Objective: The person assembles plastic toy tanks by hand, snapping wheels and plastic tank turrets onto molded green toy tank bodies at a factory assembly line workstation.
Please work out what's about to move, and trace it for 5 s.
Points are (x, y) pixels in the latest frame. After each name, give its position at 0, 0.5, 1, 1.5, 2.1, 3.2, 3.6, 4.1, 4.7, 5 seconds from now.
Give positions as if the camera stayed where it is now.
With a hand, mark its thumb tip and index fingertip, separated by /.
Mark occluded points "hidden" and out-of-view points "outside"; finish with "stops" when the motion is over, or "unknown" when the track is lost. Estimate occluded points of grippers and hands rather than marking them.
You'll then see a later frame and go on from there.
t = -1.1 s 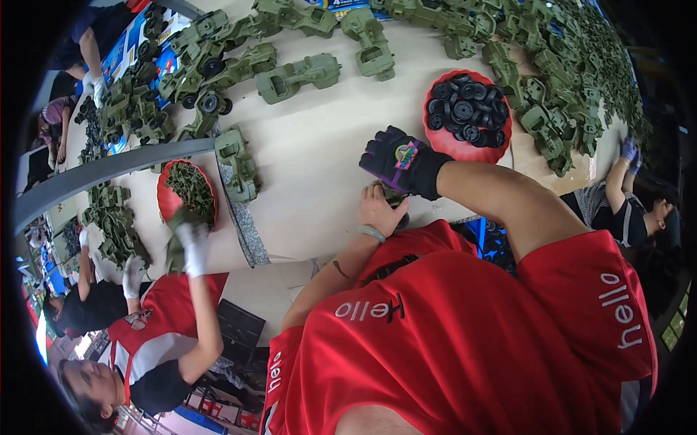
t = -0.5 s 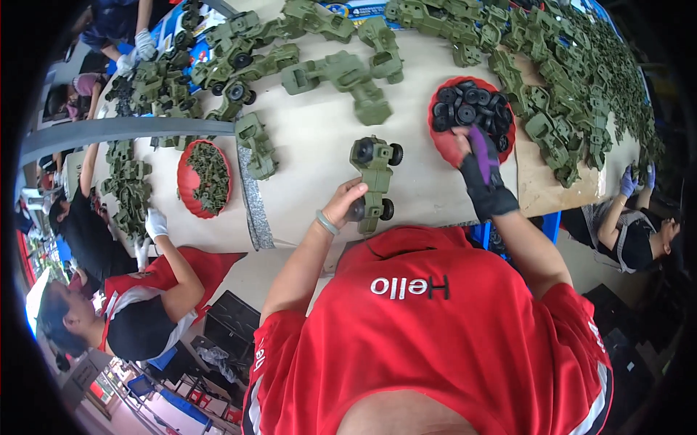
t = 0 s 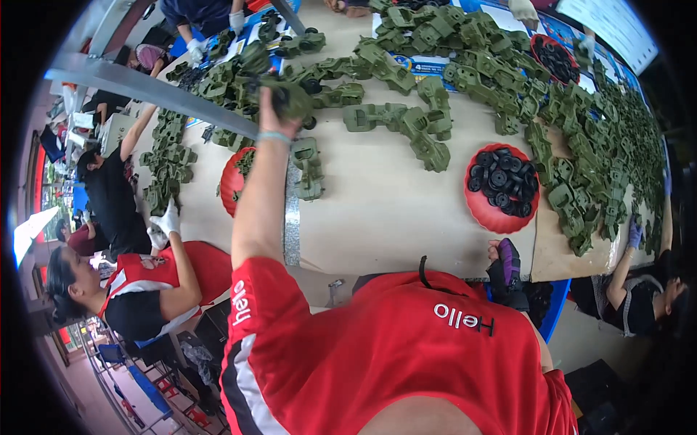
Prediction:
green toy vehicle body: (425, 139) (439, 142) (443, 191) (450, 228) (441, 233) (434, 238) (436, 239) (435, 242) (425, 241) (426, 240)
black plastic toy wheel: hidden hidden hidden (497, 194) (451, 227) (445, 233) (454, 228) (445, 240) hidden hidden
left hand: (264, 86)/(285, 84) (430, 134)/(412, 143) (422, 197)/(407, 182) (421, 242)/(430, 220) (421, 238)/(430, 223) (421, 242)/(431, 228) (422, 241)/(430, 229) (421, 246)/(431, 224) (409, 251)/(419, 230) (406, 254)/(418, 233)
right hand: (493, 247)/(492, 242) (493, 245)/(494, 241) (503, 182)/(503, 171) (503, 188)/(497, 181) (454, 225)/(454, 219) (449, 232)/(453, 230) (458, 223)/(459, 224) (450, 237)/(455, 236) (427, 233)/(429, 222) (429, 239)/(433, 222)

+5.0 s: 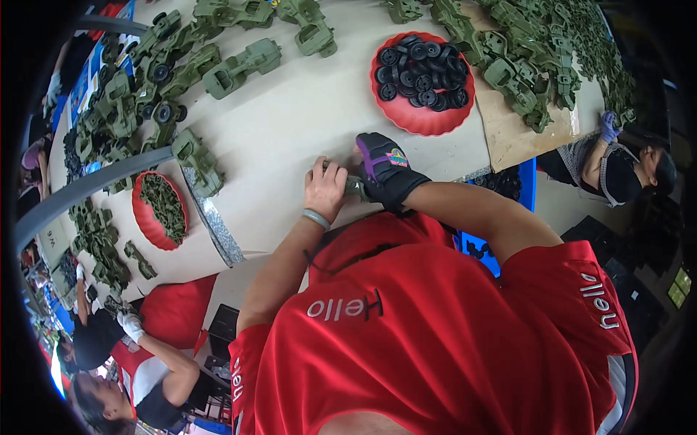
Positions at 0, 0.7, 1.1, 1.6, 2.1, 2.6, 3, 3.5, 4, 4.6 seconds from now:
green toy vehicle body: (352, 184) (349, 188) (344, 184) (344, 167) (341, 157) (342, 157) (348, 162) (346, 168) stops
black plastic toy wheel: hidden hidden hidden (361, 186) (365, 186) (366, 186) (365, 196) (363, 204) stops
black plastic toy wheel: hidden hidden hidden hidden (356, 127) (344, 136) (347, 128) (352, 119) (349, 115) (349, 152)
left hand: (343, 196)/(343, 170) (339, 193)/(341, 171) (339, 192)/(337, 162) (334, 166)/(294, 140) (359, 169)/(314, 148) (359, 169)/(315, 146) (361, 179)/(320, 150) (358, 185)/(317, 156) stops
right hand: (357, 175)/(352, 154) (361, 173)/(356, 154) (347, 178)/(341, 163) (427, 89)/(420, 75) (365, 141)/(360, 123) (359, 146)/(349, 133) (342, 121)/(330, 115) (369, 107)/(355, 100) (355, 120)/(343, 112) (347, 151)/(341, 144)

